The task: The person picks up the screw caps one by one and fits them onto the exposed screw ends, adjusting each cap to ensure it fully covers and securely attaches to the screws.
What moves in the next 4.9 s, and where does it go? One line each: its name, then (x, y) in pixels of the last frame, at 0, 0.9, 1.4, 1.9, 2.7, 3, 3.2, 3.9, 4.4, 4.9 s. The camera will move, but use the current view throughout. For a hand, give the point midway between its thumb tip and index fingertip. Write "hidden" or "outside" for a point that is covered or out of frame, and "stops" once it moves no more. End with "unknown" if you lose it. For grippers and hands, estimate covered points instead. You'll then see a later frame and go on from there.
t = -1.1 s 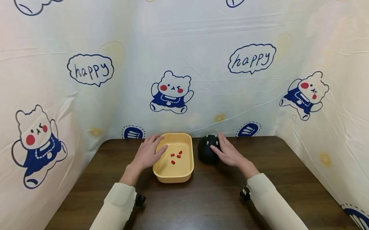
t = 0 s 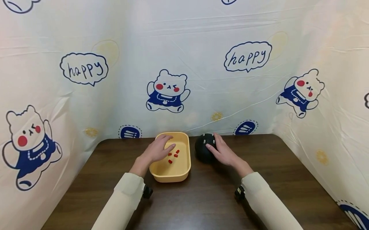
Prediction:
left hand: (169, 142) (172, 141) (173, 145) (174, 145) (171, 149) stops

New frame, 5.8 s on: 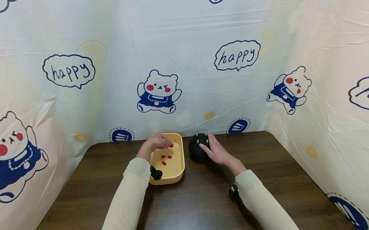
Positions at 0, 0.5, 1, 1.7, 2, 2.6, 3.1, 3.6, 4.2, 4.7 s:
small red screw cap: (171, 146) (173, 145) (174, 145) (175, 144) (176, 143) (181, 141) (184, 139) (189, 137) (193, 135) (198, 133)
left hand: (167, 145) (168, 144) (168, 144) (170, 143) (171, 142) (176, 140) (180, 138) (184, 136) (189, 134) (194, 132)

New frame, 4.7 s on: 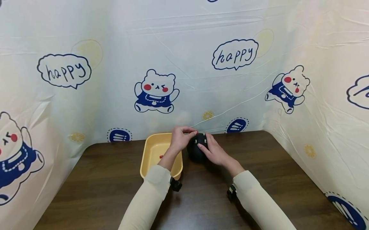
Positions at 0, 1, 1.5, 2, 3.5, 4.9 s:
small red screw cap: (196, 133) (202, 132) hidden hidden (204, 134) (204, 134)
left hand: (192, 132) (196, 130) (199, 131) (199, 132) (185, 136) (160, 150)

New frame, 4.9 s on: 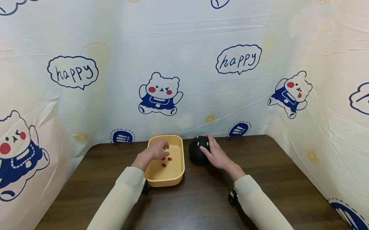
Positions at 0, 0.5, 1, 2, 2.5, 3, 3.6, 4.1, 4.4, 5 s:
small red screw cap: (163, 159) hidden hidden hidden (166, 160) (168, 158) (172, 151) (176, 150) (179, 148) (185, 145)
left hand: (163, 152) (162, 156) (160, 158) (159, 160) (163, 158) (165, 155) (167, 149) (171, 147) (174, 146) (180, 143)

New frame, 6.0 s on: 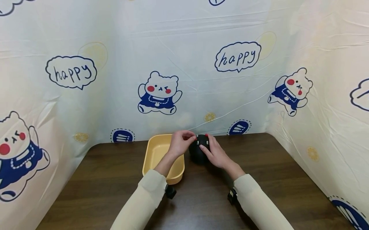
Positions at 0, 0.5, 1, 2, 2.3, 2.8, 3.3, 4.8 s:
small red screw cap: (195, 139) hidden hidden hidden hidden (207, 142) stops
left hand: (191, 137) (196, 137) (200, 139) (203, 141) (204, 142) (202, 139) (192, 139) (167, 152)

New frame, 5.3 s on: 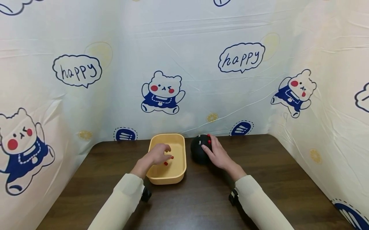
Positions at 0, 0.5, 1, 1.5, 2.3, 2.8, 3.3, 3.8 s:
small red screw cap: (165, 164) (165, 164) (167, 164) (168, 164) (169, 164) (170, 164) (172, 164) (177, 162)
left hand: (165, 155) (164, 159) (164, 161) (164, 160) (162, 162) (164, 163) (167, 162) (172, 161)

